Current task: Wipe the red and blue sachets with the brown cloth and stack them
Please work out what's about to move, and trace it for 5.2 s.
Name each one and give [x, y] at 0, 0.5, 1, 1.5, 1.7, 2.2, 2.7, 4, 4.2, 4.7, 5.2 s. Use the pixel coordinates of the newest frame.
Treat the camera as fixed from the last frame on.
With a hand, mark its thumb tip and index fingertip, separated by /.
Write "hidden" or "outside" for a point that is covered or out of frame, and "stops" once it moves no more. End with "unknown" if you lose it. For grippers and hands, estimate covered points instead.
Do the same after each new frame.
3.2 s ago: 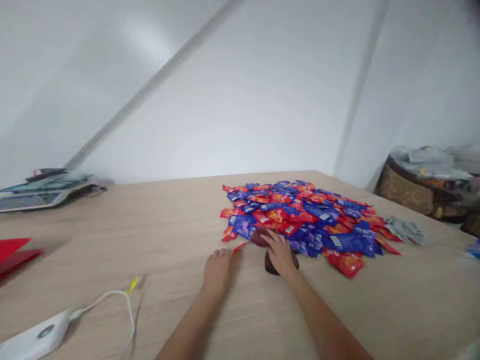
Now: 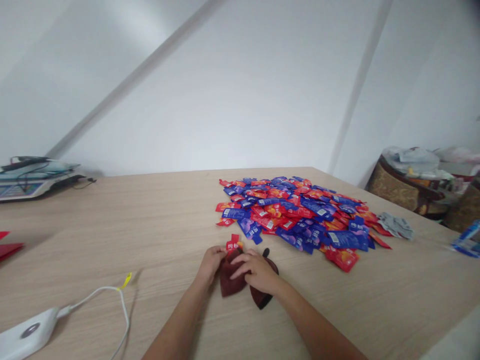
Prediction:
brown cloth: [239, 276] [237, 255] [255, 258] [223, 258] [242, 254] [239, 253] [238, 267] [244, 265] [252, 289] [242, 264] [262, 253]
red sachet: [233, 253] [230, 265] [229, 252] [222, 267] [227, 262] [230, 265] [229, 261] [234, 257] [237, 257] [235, 268] [225, 261]
left hand: [229, 254]/[230, 255] [227, 256]/[230, 252] [229, 248]/[227, 249] [221, 246]/[231, 242] [226, 244]/[236, 242] [228, 247]/[237, 242] [228, 246]/[238, 243] [235, 255]/[238, 249] [235, 252]/[236, 246] [234, 253]/[236, 247] [226, 244]/[232, 242]
right hand: [248, 275]/[230, 276] [242, 267]/[230, 249] [257, 259]/[247, 255] [232, 275]/[218, 254] [244, 265]/[235, 247] [242, 267]/[229, 247] [243, 274]/[223, 263] [254, 271]/[233, 267] [260, 282]/[242, 291] [250, 278]/[229, 266] [265, 254]/[254, 243]

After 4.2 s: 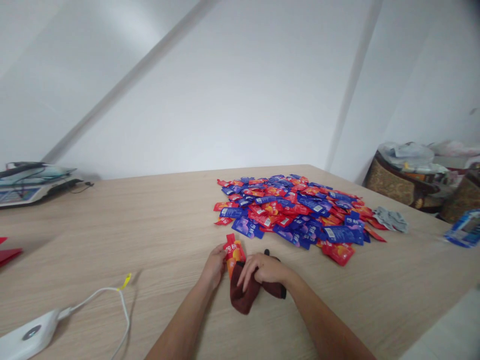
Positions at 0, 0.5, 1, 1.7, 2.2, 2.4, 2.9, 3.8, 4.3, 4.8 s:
brown cloth: [249, 286] [239, 262] [259, 250] [226, 303] [254, 250] [232, 258] [251, 257] [253, 247] [236, 294] [260, 250]
red sachet: [235, 256] [233, 266] [223, 260] [215, 259] [237, 263] [236, 262] [233, 260] [229, 267] [225, 259] [229, 243]
left hand: [233, 251]/[234, 245] [231, 252]/[233, 246] [223, 244]/[229, 241] [211, 239]/[220, 237] [232, 256]/[231, 247] [229, 255]/[228, 249] [227, 254]/[226, 243] [230, 246]/[235, 243] [220, 243]/[229, 239] [228, 248]/[225, 245]
right hand: [258, 279]/[239, 289] [247, 275]/[227, 264] [262, 252]/[251, 241] [238, 301]/[218, 315] [256, 252]/[249, 234] [233, 274]/[226, 252] [257, 256]/[248, 249] [256, 258]/[246, 240] [247, 290]/[226, 298] [266, 250]/[258, 239]

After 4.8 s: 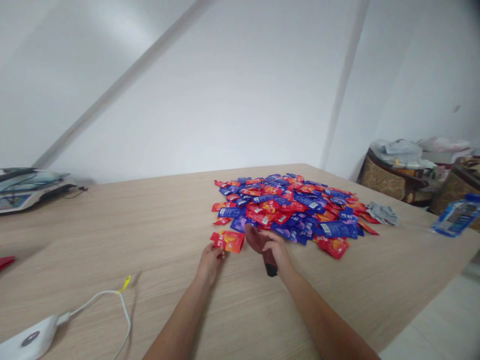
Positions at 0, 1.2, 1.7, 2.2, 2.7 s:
brown cloth: [259, 246] [238, 253] [251, 246] [245, 289] [231, 251]
red sachet: [228, 241] hidden [237, 267] [232, 259] [232, 267]
right hand: [264, 246]/[256, 236] [249, 262]/[232, 253] [255, 254]/[241, 243] [254, 279]/[241, 294] [241, 263]/[224, 247]

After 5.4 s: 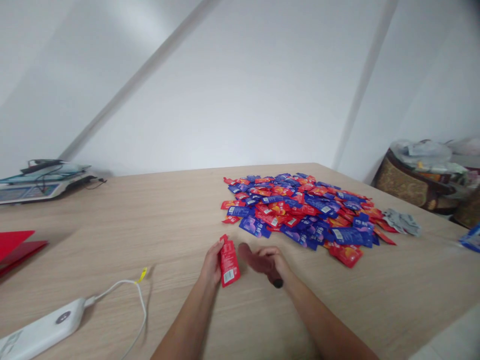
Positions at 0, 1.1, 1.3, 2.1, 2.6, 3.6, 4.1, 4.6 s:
brown cloth: hidden [244, 271] [235, 255] [252, 277] [239, 269] [236, 256] [237, 258] [260, 267]
red sachet: [229, 262] [229, 250] [231, 271] [231, 256] [228, 249] [234, 273] [233, 270] [232, 267]

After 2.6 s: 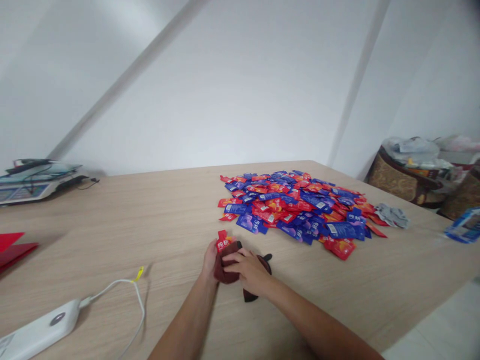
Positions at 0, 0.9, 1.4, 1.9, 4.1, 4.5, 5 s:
brown cloth: [235, 266] [232, 253] [234, 255] [256, 263] [268, 241] [254, 241] [252, 237]
red sachet: [224, 246] [230, 270] [229, 267] [228, 264] [109, 261] stops
blue sachet: [251, 223] [251, 223] [251, 223] [251, 223] [247, 219] [241, 251] [230, 255]
right hand: [240, 278]/[221, 276] [242, 268]/[222, 255] [247, 262]/[228, 262] [262, 256]/[259, 262] [276, 247]/[269, 238] [264, 252]/[252, 239] [255, 238]/[244, 231]

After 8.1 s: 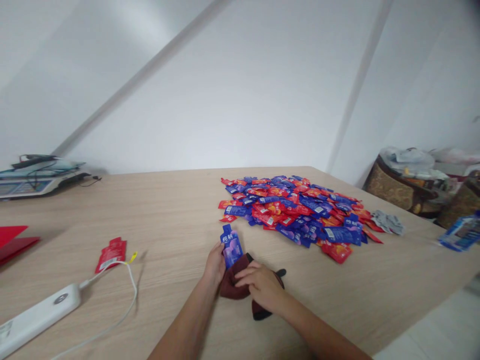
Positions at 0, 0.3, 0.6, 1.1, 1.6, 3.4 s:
brown cloth: [241, 282] [231, 262] [222, 246] [237, 293] [231, 253] [237, 288]
blue sachet: [232, 247] [222, 249] [224, 251] [226, 253] [227, 259] [227, 251]

